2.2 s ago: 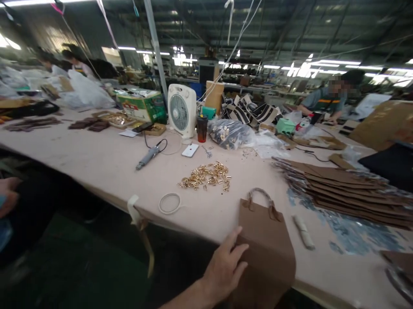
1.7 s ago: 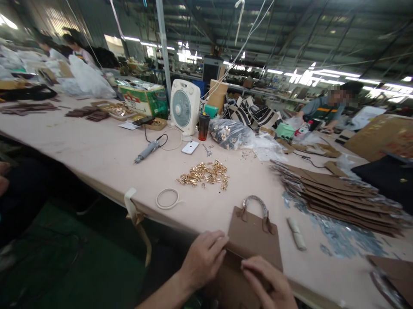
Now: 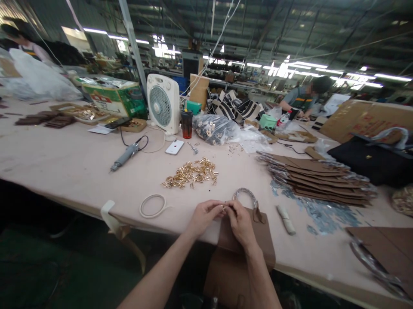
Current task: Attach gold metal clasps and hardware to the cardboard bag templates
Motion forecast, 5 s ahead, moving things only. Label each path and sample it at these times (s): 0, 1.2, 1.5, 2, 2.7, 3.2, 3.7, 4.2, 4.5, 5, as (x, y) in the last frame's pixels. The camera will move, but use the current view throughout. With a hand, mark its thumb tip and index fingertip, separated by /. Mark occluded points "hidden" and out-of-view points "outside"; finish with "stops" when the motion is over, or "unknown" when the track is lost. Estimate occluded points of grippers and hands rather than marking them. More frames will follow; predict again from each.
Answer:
small gold clasp: (225, 207) (228, 210) (227, 211) (229, 209) (228, 210) (229, 207) (207, 212) (208, 216) stops
white tape roll: (153, 205) (153, 205) (153, 205) (153, 205) (153, 205) (153, 205) (153, 205) (173, 208) (183, 213) (182, 213)
left hand: (223, 206)/(225, 205) (226, 216)/(224, 205) (227, 216)/(226, 209) (227, 217)/(227, 210) (227, 218)/(224, 211) (228, 217)/(225, 206) (195, 213)/(197, 205) (178, 220)/(184, 214) (189, 226)/(197, 219) (193, 225)/(198, 223)
right hand: (227, 207)/(223, 208) (229, 216)/(225, 214) (230, 215)/(226, 212) (231, 213)/(227, 213) (231, 216)/(227, 214) (231, 214)/(228, 213) (219, 210)/(219, 210) (204, 222)/(202, 212) (196, 225)/(193, 221) (198, 225)/(195, 224)

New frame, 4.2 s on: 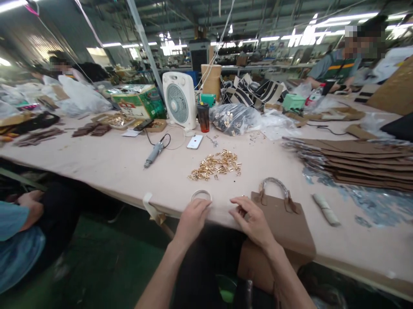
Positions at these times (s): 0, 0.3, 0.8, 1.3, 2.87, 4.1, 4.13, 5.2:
small gold clasp: (242, 210) (242, 210) (242, 210) (242, 210) hidden (269, 194) (270, 194) (287, 204)
white tape roll: (201, 198) (211, 202) (210, 203) (211, 202) (193, 191) stops
left hand: (208, 209)/(213, 203) (219, 214)/(226, 208) (223, 213)/(227, 211) (223, 212)/(226, 213) (250, 198)/(253, 199) (256, 200)/(254, 197) (256, 200)/(254, 197) (273, 215)/(263, 196)
right hand: (233, 210)/(231, 201) (226, 213)/(222, 209) (228, 213)/(224, 213) (230, 215)/(224, 214) (267, 203)/(263, 201) (263, 200)/(262, 195) (263, 200)/(263, 195) unknown

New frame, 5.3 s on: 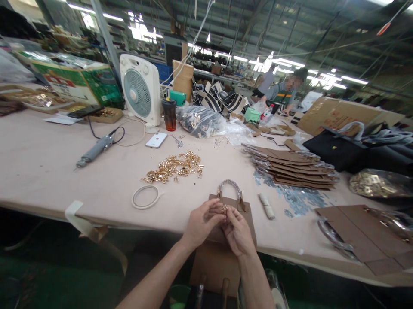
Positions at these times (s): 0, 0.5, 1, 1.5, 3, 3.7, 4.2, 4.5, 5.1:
brown bag template with handles: (223, 244) (223, 244) (229, 232) (234, 227) (230, 230) stops
small gold clasp: (225, 209) (237, 208) (238, 206) (237, 205) (233, 202) (232, 202) (232, 201) (232, 201) hidden
left hand: (223, 217)/(219, 201) (221, 211)/(215, 196) (229, 201)/(228, 200) (228, 202)/(229, 198) (227, 201)/(227, 198) stops

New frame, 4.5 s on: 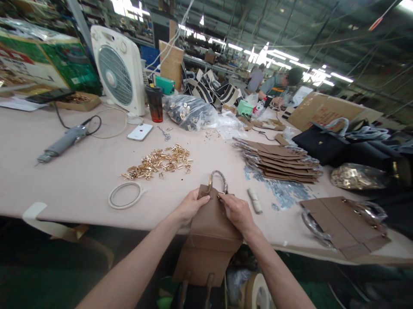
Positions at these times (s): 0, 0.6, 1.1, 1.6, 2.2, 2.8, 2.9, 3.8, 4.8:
brown bag template with handles: (209, 237) (209, 239) (207, 237) (204, 239) (204, 227) (202, 238) (203, 239) (205, 240) (202, 242)
short brown strap with gold fitting: hidden hidden hidden hidden (188, 163) (185, 191) (185, 192) (188, 196) (195, 197)
left hand: (215, 199)/(214, 195) (214, 197)/(214, 195) (209, 200)/(209, 191) (203, 192)/(199, 196) (197, 190)/(199, 187) (194, 188)/(197, 185) (194, 188)/(197, 186) (195, 190)/(199, 186) (194, 192)/(198, 186)
right hand: (224, 201)/(218, 195) (225, 208)/(215, 197) (223, 217)/(216, 199) (219, 200)/(218, 193) (185, 173)/(183, 174) (213, 186)/(208, 182) (210, 195)/(205, 190) (202, 200)/(204, 193) (200, 205)/(200, 194)

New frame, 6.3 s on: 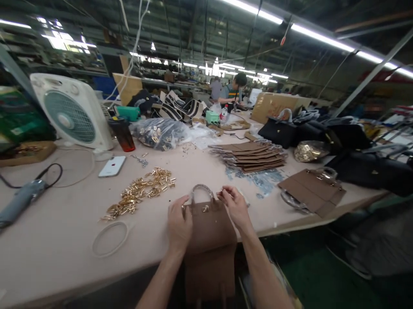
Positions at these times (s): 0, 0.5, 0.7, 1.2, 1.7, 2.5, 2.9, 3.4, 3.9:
brown bag template with handles: (210, 246) (209, 248) (210, 248) (209, 248) (210, 249) (209, 250) (208, 250) (228, 256) (260, 254)
short brown strap with gold fitting: (223, 197) (223, 214) (221, 213) (232, 200) (233, 202) (229, 199) (236, 204) (253, 220) hidden
left hand: (187, 206)/(189, 197) (217, 204)/(217, 205) (221, 203)/(220, 205) (221, 207)/(214, 202) (223, 217)/(211, 202) (219, 216)/(212, 204) (222, 218)/(212, 204) (221, 221)/(224, 212) (234, 264)/(223, 229)
right hand: (224, 190)/(223, 189) (224, 215)/(220, 213) (219, 214)/(215, 211) (223, 204)/(223, 204) (223, 207)/(224, 206) (220, 208)/(218, 205) (222, 211)/(225, 203) (238, 220)/(241, 212) (232, 277)/(232, 255)

